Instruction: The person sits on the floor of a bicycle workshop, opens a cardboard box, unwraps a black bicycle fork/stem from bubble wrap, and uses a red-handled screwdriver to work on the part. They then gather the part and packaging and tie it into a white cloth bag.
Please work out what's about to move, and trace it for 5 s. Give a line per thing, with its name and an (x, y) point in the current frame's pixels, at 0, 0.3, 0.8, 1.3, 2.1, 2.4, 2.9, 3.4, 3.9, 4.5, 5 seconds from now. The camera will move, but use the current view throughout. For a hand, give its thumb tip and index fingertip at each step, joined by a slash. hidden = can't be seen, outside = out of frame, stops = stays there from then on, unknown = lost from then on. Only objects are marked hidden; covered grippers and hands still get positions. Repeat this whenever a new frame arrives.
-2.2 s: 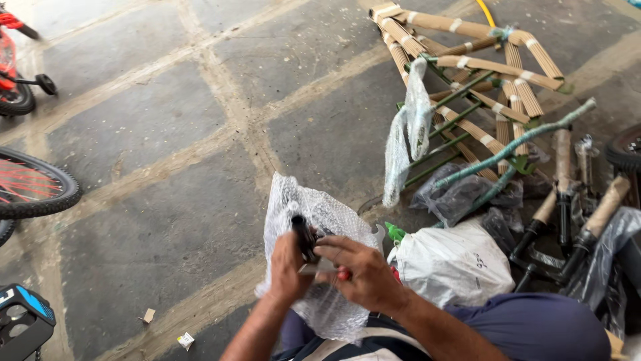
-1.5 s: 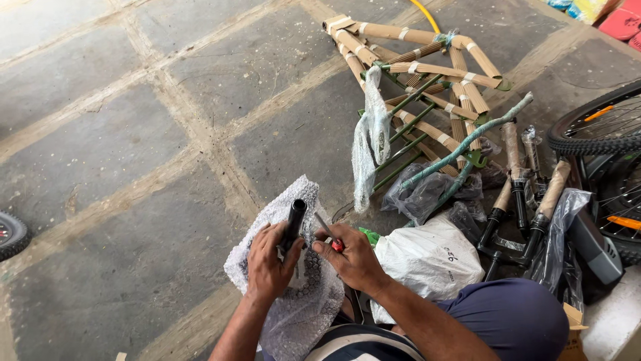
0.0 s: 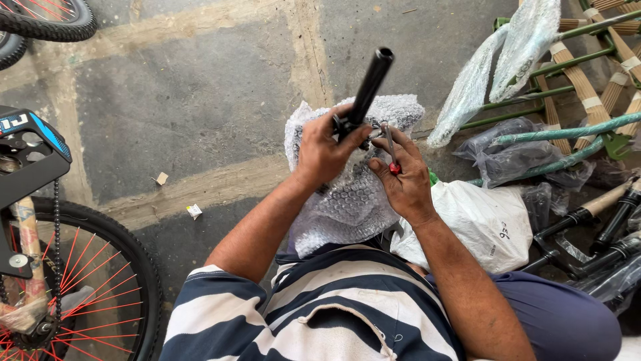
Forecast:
red-handled screwdriver: (394, 163) (394, 180) (409, 178) (434, 185) (401, 194) (404, 191) (403, 198) (404, 200) (393, 186) (386, 185) (392, 192)
bubble-wrapped saddle with black post: (349, 165) (347, 177) (353, 173) (353, 160) (352, 175) (353, 176) (352, 179) (353, 179) (345, 167) (338, 168) (344, 170)
left hand: (369, 130)/(360, 109) (382, 159)/(376, 130) (373, 137)/(364, 116) (344, 96)/(357, 85) (385, 153)/(378, 119) (384, 152)/(376, 119) (385, 152)/(377, 121) (386, 151)/(377, 118) (370, 142)/(365, 114) (363, 141)/(357, 112) (377, 147)/(369, 115)
right hand: (370, 165)/(375, 143) (371, 175)/(382, 149) (387, 171)/(390, 153) (419, 180)/(422, 163) (400, 212)/(404, 190) (409, 208)/(400, 190) (406, 214)/(404, 197) (412, 203)/(405, 194) (391, 205)/(396, 185) (388, 195)/(397, 180) (396, 203)/(396, 189)

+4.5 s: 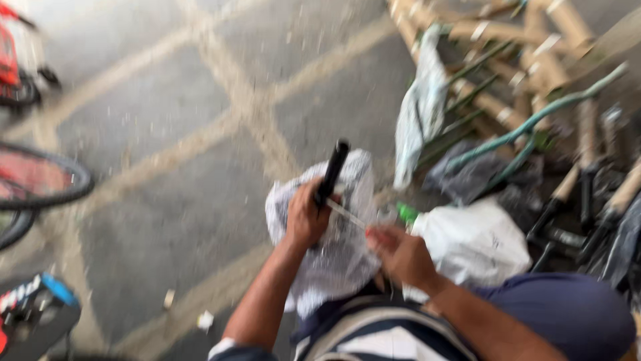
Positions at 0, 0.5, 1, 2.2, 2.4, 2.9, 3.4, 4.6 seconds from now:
red-handled screwdriver: (369, 230) (373, 233) (370, 237) (370, 234) (373, 234) (372, 234) (369, 236) (403, 232)
right hand: (374, 238)/(376, 222) (379, 241)/(376, 229) (376, 246)/(379, 228) (378, 245)/(377, 232) (377, 241)/(374, 227) (379, 243)/(381, 227) (378, 240)/(381, 222) (398, 244)/(402, 224)

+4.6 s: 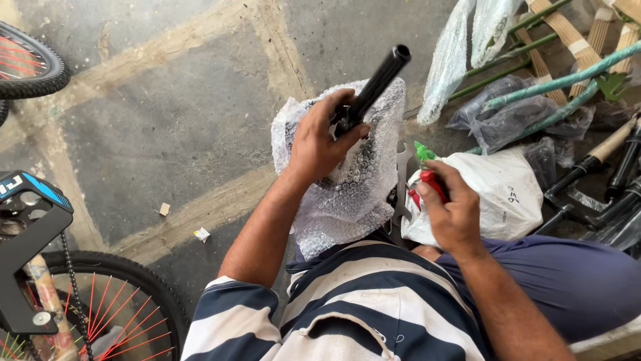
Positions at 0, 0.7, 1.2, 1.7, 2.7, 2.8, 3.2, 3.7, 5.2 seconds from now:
red-handled screwdriver: (427, 176) (432, 180) (451, 190) (452, 214) hidden hidden hidden hidden (418, 161)
bubble-wrapped saddle with black post: (340, 160) (339, 136) (300, 104) (272, 136) (271, 154) stops
bubble-wrapped saddle with black post: hidden (288, 217) (288, 217) (288, 217) hidden hidden hidden (264, 205) (337, 133)
left hand: (368, 130)/(351, 94) (279, 59)/(323, 63) (282, 70)/(269, 73) (276, 138)/(255, 127) (296, 219)/(277, 209) (290, 210)/(259, 228) (299, 184)/(304, 198) (260, 196)/(213, 197) (397, 126)/(398, 96)
right hand: (419, 189)/(427, 168) (428, 191)/(431, 178) (444, 199)/(452, 186) (441, 218)/(456, 204) (390, 189)/(392, 183) (384, 194)/(385, 186) (380, 193)/(380, 183) (382, 197)/(384, 189) (396, 161)/(401, 155)

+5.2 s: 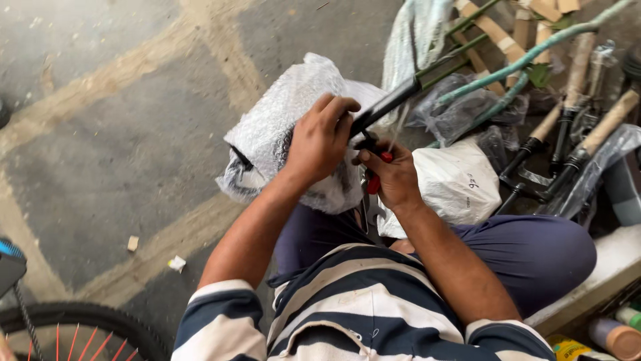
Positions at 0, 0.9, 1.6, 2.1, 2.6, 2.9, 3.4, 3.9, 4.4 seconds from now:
red-handled screwdriver: (386, 155) (410, 114) (368, 88) (355, 92) (341, 92) (348, 105) (369, 116) outside (412, 47)
small black clamp-on reflector: (367, 143) (378, 99) (320, 72) (323, 86) (309, 90) (308, 99) (320, 98) (322, 95) (315, 92)
left hand: (361, 123)/(358, 95) (327, 126)/(316, 121) (327, 129)/(318, 118) (326, 129)/(318, 120) (314, 127)/(311, 122) (316, 121)/(286, 86) (348, 100)/(324, 71) (357, 96)/(331, 70) (348, 92)/(324, 69)
right hand: (365, 158)/(368, 152) (368, 117)/(379, 89) (339, 81)/(333, 70) (313, 109)/(316, 71) (303, 107)/(306, 78) (308, 117)/(309, 85) (342, 113)/(346, 73) outside/(389, 9) outside

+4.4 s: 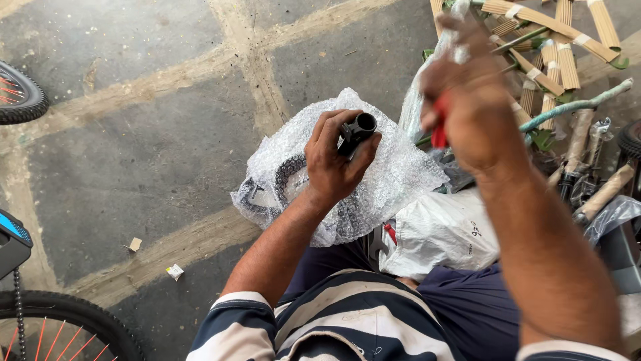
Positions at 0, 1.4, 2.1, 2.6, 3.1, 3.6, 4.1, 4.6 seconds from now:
red-handled screwdriver: (442, 108) (572, 37) (553, 48) (401, 101) (360, 122) (347, 145) (362, 128) (350, 154)
small black clamp-on reflector: (349, 131) (351, 132) (349, 137) (344, 138) (339, 138) (307, 151) hidden hidden
left hand: (377, 136)/(359, 113) (378, 139)/(361, 117) (377, 144)/(359, 123) (365, 141)/(344, 121) (342, 140)/(332, 133) (323, 146)/(312, 138) (329, 137)/(318, 133) (325, 164)/(316, 159)
right hand: (436, 69)/(430, 51) (541, 81)/(521, 64) (469, 116)/(462, 82) (395, 122)/(389, 109) (350, 139)/(343, 127) (331, 153)/(328, 150) (338, 135)/(327, 124) (331, 167)/(326, 150)

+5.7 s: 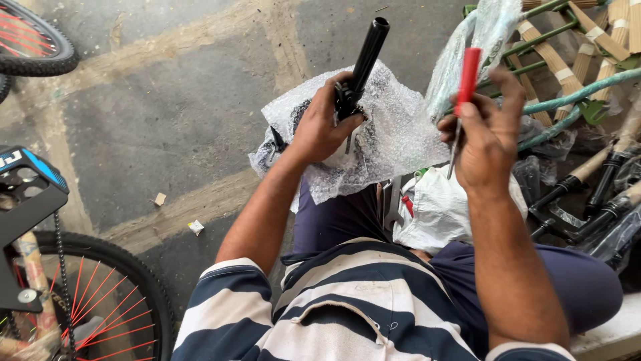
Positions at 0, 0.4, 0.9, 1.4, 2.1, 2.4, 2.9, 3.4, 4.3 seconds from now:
red-handled screwdriver: (463, 105) (455, 129) (442, 81) (360, 99) (377, 117) (381, 124) (389, 127) (403, 132) (418, 148)
small black clamp-on reflector: (344, 98) (350, 99) (353, 106) (352, 109) (351, 109) (350, 110) (350, 107) (338, 108) (344, 110)
left hand: (361, 120)/(349, 76) (363, 123)/(357, 81) (371, 125)/(353, 91) (372, 127)/(350, 93) (370, 126)/(348, 93) (369, 123)/(349, 88) (376, 113)/(365, 87) (358, 129)/(351, 82) (368, 119)/(350, 88)
right hand: (469, 102)/(477, 81) (442, 138)/(441, 115) (430, 93)/(435, 58) (390, 109)/(384, 89) (383, 116)/(382, 101) (387, 132)/(387, 106) (370, 137)/(383, 124) (395, 132)/(396, 126) (415, 157)/(419, 132)

